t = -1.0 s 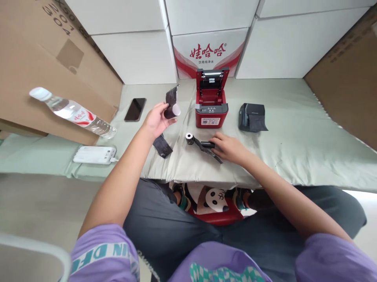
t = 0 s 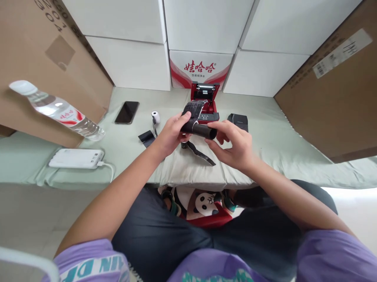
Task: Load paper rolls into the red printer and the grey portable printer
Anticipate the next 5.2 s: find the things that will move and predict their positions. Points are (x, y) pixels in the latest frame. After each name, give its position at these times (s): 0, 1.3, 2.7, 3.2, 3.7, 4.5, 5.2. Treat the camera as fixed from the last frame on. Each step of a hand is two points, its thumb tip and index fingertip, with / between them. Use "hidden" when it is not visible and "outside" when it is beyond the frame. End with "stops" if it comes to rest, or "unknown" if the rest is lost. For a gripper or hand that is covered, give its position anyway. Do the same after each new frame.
thin black paper roll with wide hollow core: (193, 119) (180, 113) (170, 124) stops
white paper roll with black tail: (186, 145) (186, 145) (184, 141) (201, 134) (201, 116) (206, 118) (203, 116)
left hand: (195, 108)/(191, 124) (189, 116)/(185, 121) (187, 145)/(187, 143) (198, 135)/(197, 134) (191, 128)/(196, 125) (189, 138)/(194, 138) (187, 139)/(190, 142)
right hand: (206, 139)/(204, 128) (212, 140)/(211, 129) (215, 143)/(216, 138) (208, 141)/(205, 133) (205, 111)/(199, 115) (198, 111)/(204, 105) (203, 98)/(205, 104)

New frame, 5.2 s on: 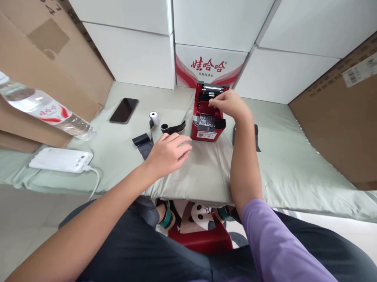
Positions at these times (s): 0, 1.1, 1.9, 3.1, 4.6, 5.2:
grey portable printer: (254, 137) (254, 137) (254, 137) (254, 137) (229, 166) (230, 162)
white paper roll with black tail: (207, 121) (207, 121) (207, 114) (205, 112) hidden hidden
left hand: (186, 149)/(189, 152) (191, 110)/(186, 106) (196, 112)/(196, 114) unknown

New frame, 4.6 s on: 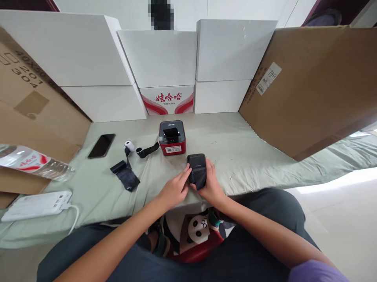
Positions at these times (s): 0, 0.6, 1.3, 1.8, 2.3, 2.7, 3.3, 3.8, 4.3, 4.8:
left hand: (185, 185)/(194, 166) (187, 180)/(189, 162) (181, 179)/(187, 171) (183, 181)/(189, 166) (185, 182)/(191, 166) (187, 181)/(191, 165) (185, 177)/(189, 170) (177, 191)/(185, 180) (176, 217)/(181, 220) (179, 224)/(186, 224)
right hand: (191, 183)/(205, 156) (201, 167)/(207, 150) (208, 157)/(205, 149) (208, 156)/(204, 149) (206, 159)/(204, 150) (208, 163)/(204, 150) (209, 162)/(208, 149) (210, 164)/(209, 152) (204, 151)/(208, 149) (197, 148)/(199, 151)

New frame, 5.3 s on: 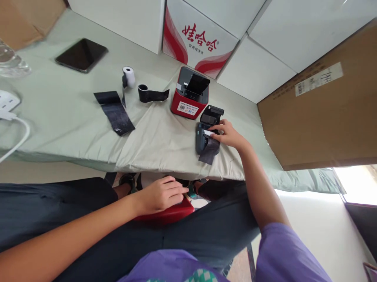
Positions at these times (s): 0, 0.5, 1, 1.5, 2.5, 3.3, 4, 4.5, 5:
thin black paper roll with wide hollow core: (148, 94) (148, 94) (148, 94) (148, 94) (155, 93) (225, 139) (230, 138) (236, 130) (213, 131)
white paper roll with black tail: (210, 134) (244, 112) (239, 126) (167, 97) (137, 106) stops
left hand: (179, 196)/(178, 200) (177, 196)/(179, 200) (177, 196)/(180, 199) (193, 207)/(192, 209) (191, 209)/(192, 213) (186, 202)/(187, 202) (180, 202)/(181, 202) (174, 203)/(177, 203) (172, 203)/(173, 205)
right hand: (210, 135)/(206, 131) (243, 117)/(242, 114) (234, 124)/(235, 123) (164, 100)/(162, 94) (145, 77)/(156, 85) (234, 133)/(228, 124) (223, 137)/(232, 129) (230, 127)/(234, 120) (218, 133)/(214, 125)

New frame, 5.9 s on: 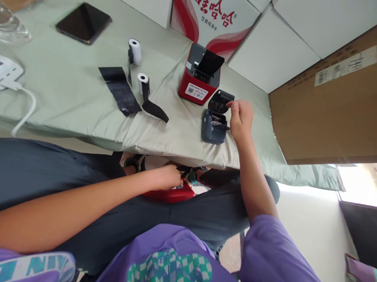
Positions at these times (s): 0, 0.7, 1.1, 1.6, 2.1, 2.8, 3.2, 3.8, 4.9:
grey portable printer: (215, 125) (214, 127) (213, 127) (215, 125) (217, 122) (220, 116) (228, 110) (230, 106) (230, 106)
thin black paper roll with wide hollow core: (218, 124) (218, 124) (218, 124) (218, 124) (223, 115) (225, 108) (232, 104) (236, 104) (236, 104)
left hand: (173, 184)/(176, 185) (175, 184)/(177, 184) (176, 184)/(177, 185) (178, 185)/(182, 185) (175, 184)/(180, 185) (176, 184)/(179, 185) (177, 183)/(178, 184) (181, 185)/(182, 185) (180, 187)/(180, 184)
right hand: (231, 102)/(221, 107) (230, 110)/(223, 120) (220, 109)/(221, 128) (213, 130)/(216, 116) (211, 139)/(231, 96) (214, 132)/(231, 91) (221, 124)/(239, 91) (169, 84)/(178, 54) (160, 73)/(171, 61)

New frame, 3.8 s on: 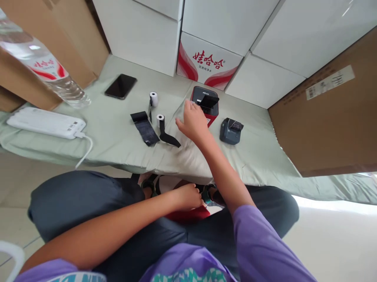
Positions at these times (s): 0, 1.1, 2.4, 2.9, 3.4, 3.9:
white paper roll with black tail: hidden hidden (204, 109) (207, 105) (187, 67) (169, 109)
right hand: (179, 119)/(184, 98) (172, 112)/(179, 102) (205, 104)/(197, 105) (205, 105)/(200, 103) (184, 59)/(166, 60) (163, 103)/(159, 100)

